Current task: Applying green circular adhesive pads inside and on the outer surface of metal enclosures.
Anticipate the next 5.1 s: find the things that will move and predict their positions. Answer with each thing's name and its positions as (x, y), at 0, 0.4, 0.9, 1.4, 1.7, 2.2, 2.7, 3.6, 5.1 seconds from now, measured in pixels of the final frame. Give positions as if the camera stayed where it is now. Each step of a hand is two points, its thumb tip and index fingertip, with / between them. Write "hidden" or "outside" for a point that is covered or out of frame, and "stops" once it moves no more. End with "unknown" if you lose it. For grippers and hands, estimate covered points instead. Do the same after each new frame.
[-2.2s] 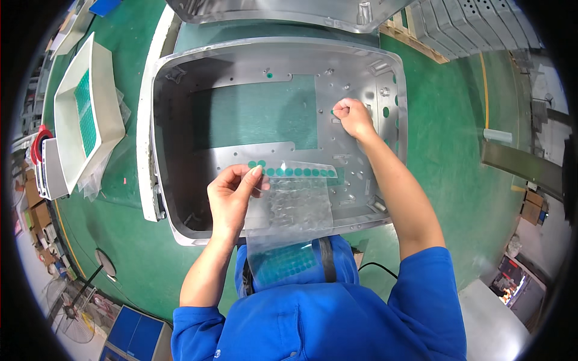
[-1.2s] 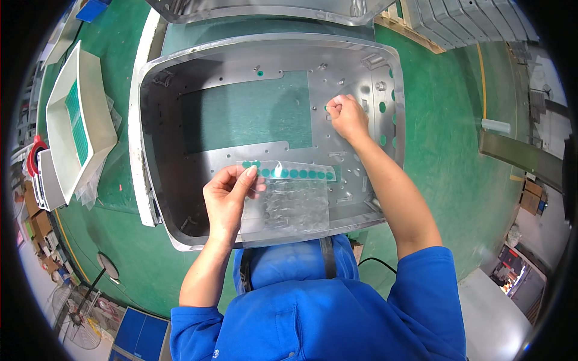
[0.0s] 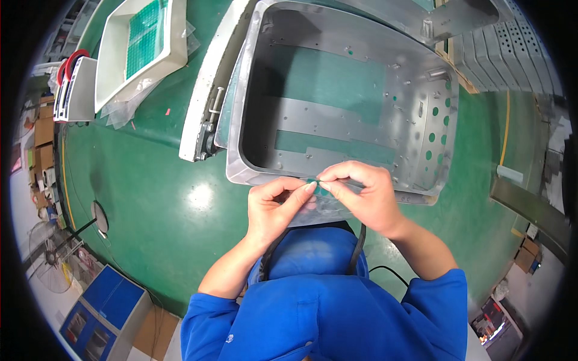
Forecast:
clear plastic backing sheet with green dots: (323, 206) (342, 190) (341, 187) (341, 186) (341, 186) (330, 219) (327, 218) (340, 202) (334, 206)
green circular adhesive pad: (314, 182) (350, 114) (340, 118) stops
green circular adhesive pad: hidden hidden hidden hidden hidden (317, 201) (320, 203) (347, 135) (347, 133)
left hand: (309, 188)/(311, 188) (315, 177)/(312, 177) (314, 175)/(312, 176) (313, 175)/(311, 175) (313, 174)/(312, 175) (308, 207)/(311, 203) (313, 209)/(316, 206) (306, 187)/(306, 186) (294, 189)/(294, 189)
right hand: (329, 185)/(327, 180) (349, 118)/(350, 116) (345, 119)/(344, 118) (345, 119)/(344, 117) (342, 119)/(348, 110) (326, 206)/(321, 197) (328, 205)/(327, 201) (353, 135)/(352, 135) (345, 134)/(348, 126)

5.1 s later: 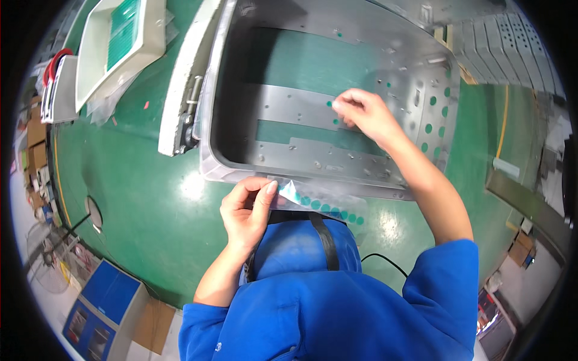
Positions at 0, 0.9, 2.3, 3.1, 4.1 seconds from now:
clear plastic backing sheet with green dots: (318, 204) (279, 219) (288, 230) (287, 226) (294, 228)
left hand: (273, 185)/(273, 185) (259, 236)/(238, 204) (285, 210)/(282, 208) (284, 212)/(281, 209) (291, 211)/(288, 209)
right hand: (333, 123)/(336, 114) (305, 206)/(304, 207) (307, 144)/(306, 142) (301, 144)/(302, 143) (299, 146)/(300, 143)

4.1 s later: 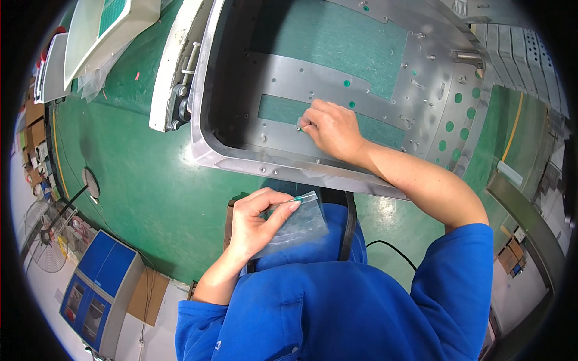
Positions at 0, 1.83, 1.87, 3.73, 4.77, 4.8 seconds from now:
clear plastic backing sheet with green dots: (296, 224) (291, 165) (293, 167) (295, 164) (269, 202) (264, 205)
left hand: (294, 205)/(290, 202) (277, 154)/(273, 145) (278, 158)/(274, 148) (279, 156)/(275, 146) (247, 180)/(243, 175) (236, 185)/(232, 181)
right hand: (307, 127)/(309, 124) (273, 24)/(272, 22) (274, 25)/(272, 22) (263, 24)/(265, 22) (275, 47)/(275, 44) (281, 46)/(279, 39)

